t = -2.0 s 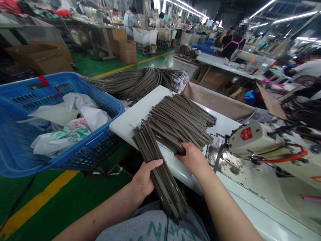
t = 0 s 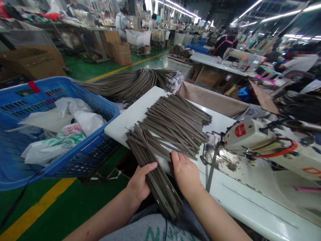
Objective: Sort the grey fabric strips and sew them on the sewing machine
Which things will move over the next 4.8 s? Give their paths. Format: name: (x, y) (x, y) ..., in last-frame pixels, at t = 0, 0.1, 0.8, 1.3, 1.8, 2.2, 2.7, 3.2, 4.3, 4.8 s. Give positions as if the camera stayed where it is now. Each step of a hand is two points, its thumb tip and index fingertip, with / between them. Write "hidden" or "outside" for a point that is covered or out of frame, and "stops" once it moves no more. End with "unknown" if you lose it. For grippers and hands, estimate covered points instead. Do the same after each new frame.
bundle of grey fabric strips: (154, 173) (155, 173) (154, 173) (153, 175) (152, 174) (153, 173) (153, 173) (153, 174) (158, 174) (159, 178)
right hand: (176, 160)/(172, 157) (178, 157)/(172, 150) (182, 147)/(179, 146) (183, 145)/(183, 139) (179, 159)/(176, 151) (181, 161)/(177, 148) (180, 159)/(176, 154) (176, 165)/(175, 159) (156, 179)/(165, 167) (160, 181)/(160, 168)

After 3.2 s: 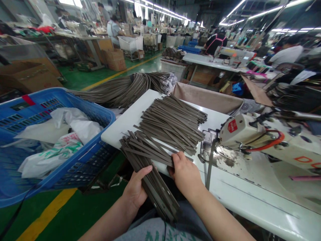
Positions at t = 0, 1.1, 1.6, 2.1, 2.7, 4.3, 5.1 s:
bundle of grey fabric strips: (149, 177) (154, 176) (154, 179) (153, 169) (220, 173) (283, 183) (275, 185)
left hand: (152, 167)/(151, 164) (150, 168)/(150, 162) (153, 171)/(151, 164) (159, 167)/(154, 158) (226, 186)/(219, 169) (276, 194)/(266, 175) (197, 190)/(197, 189)
right hand: (175, 166)/(173, 159) (154, 182)/(163, 169) (158, 183)/(158, 170) (154, 196)/(162, 159) (221, 218)/(237, 178) (270, 184)/(300, 196) (194, 162)/(191, 155)

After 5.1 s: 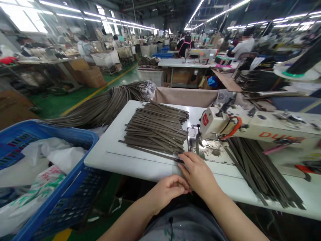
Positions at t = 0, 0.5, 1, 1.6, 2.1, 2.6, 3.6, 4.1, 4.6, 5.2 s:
bundle of grey fabric strips: hidden hidden hidden (150, 155) (149, 158) (146, 155) (139, 178) (141, 179) (143, 175) (141, 167)
left hand: (187, 190)/(188, 188) (165, 182)/(168, 184) (163, 182)/(165, 182) (161, 185)/(165, 185) (159, 186)/(162, 188) (158, 185)/(161, 187) (140, 161)/(143, 166) (144, 161)/(146, 165) (145, 156)/(143, 165) (141, 155)/(144, 156)
right hand: (182, 162)/(178, 156) (176, 162)/(172, 155) (175, 165)/(172, 160) (174, 165)/(172, 158) (174, 169)/(167, 162) (173, 168)/(168, 169) (164, 146)/(160, 135) (166, 153)/(161, 149) (159, 156)/(158, 160) (159, 167)/(154, 169)

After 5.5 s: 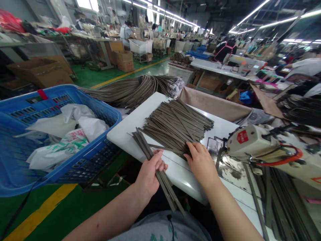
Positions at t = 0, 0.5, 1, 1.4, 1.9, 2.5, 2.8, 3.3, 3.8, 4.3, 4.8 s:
right hand: (186, 152)/(185, 143) (183, 162)/(176, 160) (186, 159)/(182, 154) (178, 165)/(173, 164) (185, 155)/(183, 150) (178, 162)/(174, 162) (189, 153)/(187, 147) (181, 165)/(175, 163) (192, 149)/(189, 144) (187, 157)/(182, 154) (191, 150)/(189, 145)

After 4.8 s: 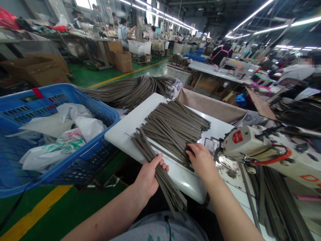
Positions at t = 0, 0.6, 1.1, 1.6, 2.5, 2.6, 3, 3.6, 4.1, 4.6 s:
left hand: (162, 154)/(159, 157) (163, 155)/(160, 158) (163, 154)/(160, 158) (163, 154)/(163, 154) (160, 154)/(159, 153) (161, 154)/(160, 151) (158, 154)/(156, 157) (162, 158)/(159, 158) (164, 156)/(162, 157) (155, 160)/(153, 154)
right hand: (189, 150)/(187, 145) (192, 149)/(190, 144) (184, 154)/(185, 150) (183, 155)/(181, 153) (183, 153)/(180, 149) (179, 158)/(175, 156) (178, 154)/(178, 146) (181, 161)/(177, 158) (180, 175)/(173, 175) (182, 167)/(179, 160)

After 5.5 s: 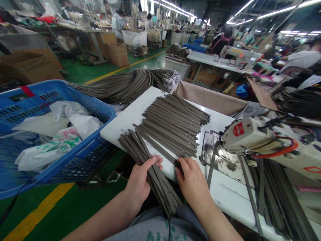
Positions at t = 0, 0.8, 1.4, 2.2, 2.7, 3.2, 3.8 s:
right hand: (178, 166)/(176, 160) (183, 162)/(179, 159) (188, 162)/(183, 150) (187, 162)/(177, 156) (187, 149)/(184, 145) (190, 146)/(188, 141) (187, 149)/(187, 146)

